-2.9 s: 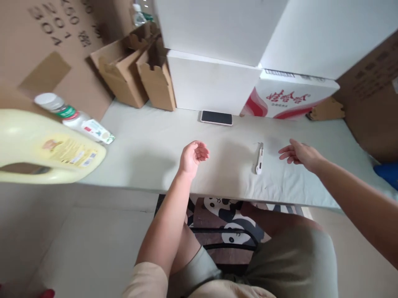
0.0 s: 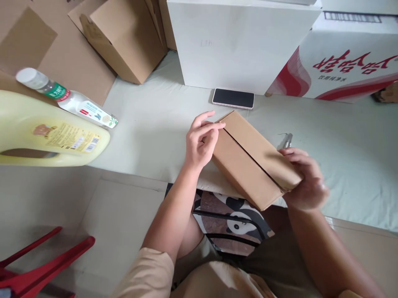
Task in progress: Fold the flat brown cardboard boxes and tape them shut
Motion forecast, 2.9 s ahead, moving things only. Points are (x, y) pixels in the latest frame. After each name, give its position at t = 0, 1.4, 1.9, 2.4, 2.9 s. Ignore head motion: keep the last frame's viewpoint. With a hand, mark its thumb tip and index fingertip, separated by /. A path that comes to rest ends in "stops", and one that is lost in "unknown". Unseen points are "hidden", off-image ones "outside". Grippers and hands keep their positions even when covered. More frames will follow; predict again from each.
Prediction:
brown cardboard box: (254, 160) (258, 138) (240, 157) (238, 157) (258, 164)
white utility knife: (288, 142) (288, 142) (288, 142) (286, 150) (333, 156)
left hand: (217, 128)/(226, 129) (235, 159)/(227, 169) (213, 129)/(209, 120) (213, 129)/(208, 121) (230, 136)/(225, 127)
right hand: (312, 179)/(284, 163) (291, 175)/(277, 162) (284, 162)/(275, 161) (283, 162)/(278, 150) (321, 148)/(329, 148)

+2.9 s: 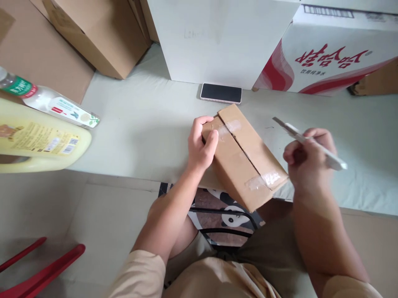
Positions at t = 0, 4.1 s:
brown cardboard box: (244, 156) (275, 102)
left hand: (216, 130)/(211, 122) (222, 124)/(208, 128)
right hand: (301, 139)/(308, 138) (284, 148)/(277, 146)

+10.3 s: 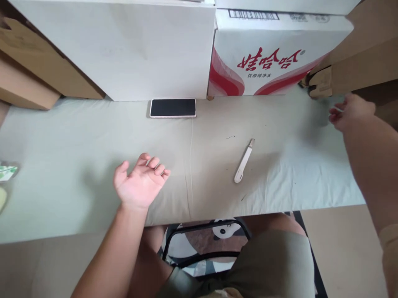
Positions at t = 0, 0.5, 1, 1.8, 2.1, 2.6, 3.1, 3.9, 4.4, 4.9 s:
brown cardboard box: (351, 73) (344, 65) (325, 81) stops
brown cardboard box: (56, 66) (56, 66) (56, 66) (60, 62) (61, 60) (155, 172) (182, 179) (183, 186) (165, 176) (153, 139)
left hand: (128, 154)/(143, 161) (131, 154)/(146, 159) (103, 165)/(125, 166) (44, 194)/(43, 201) (60, 190)/(63, 196) (17, 191)/(38, 176) (89, 180)/(117, 166) (120, 168)/(130, 160) (87, 164)/(101, 154) (128, 155)/(142, 154)
right hand: (339, 104)/(345, 101) (336, 80)/(335, 80) unknown

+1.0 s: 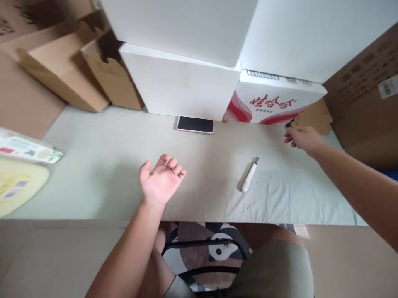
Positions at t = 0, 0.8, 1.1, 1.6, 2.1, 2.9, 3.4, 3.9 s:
brown cardboard box: (114, 73) (123, 79) (126, 81) (183, 170) (202, 180) (202, 186) (185, 178) (183, 145)
left hand: (152, 158)/(165, 161) (108, 173)/(112, 177) (118, 172)/(122, 176) (91, 167)/(103, 160) (153, 164)/(163, 159) (165, 161)/(173, 156) (140, 155)/(148, 150) (167, 153)/(172, 155)

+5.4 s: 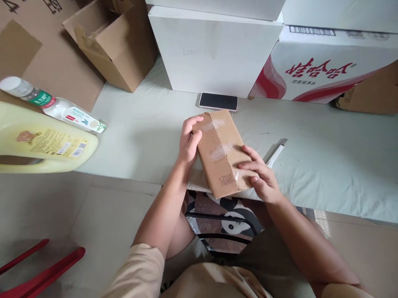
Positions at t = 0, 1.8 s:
brown cardboard box: (223, 152) (243, 158)
white utility knife: (275, 154) (288, 161)
left hand: (201, 128)/(202, 120) (212, 138)/(212, 126)
right hand: (248, 178)/(235, 170) (276, 173)/(273, 173)

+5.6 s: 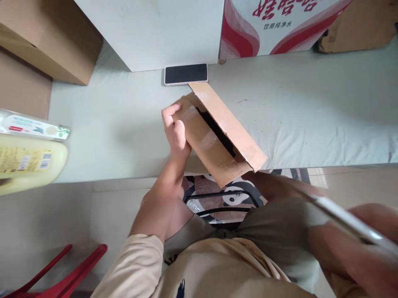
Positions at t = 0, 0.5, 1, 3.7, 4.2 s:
brown cardboard box: (218, 135) (208, 122) (199, 109) hidden (215, 95)

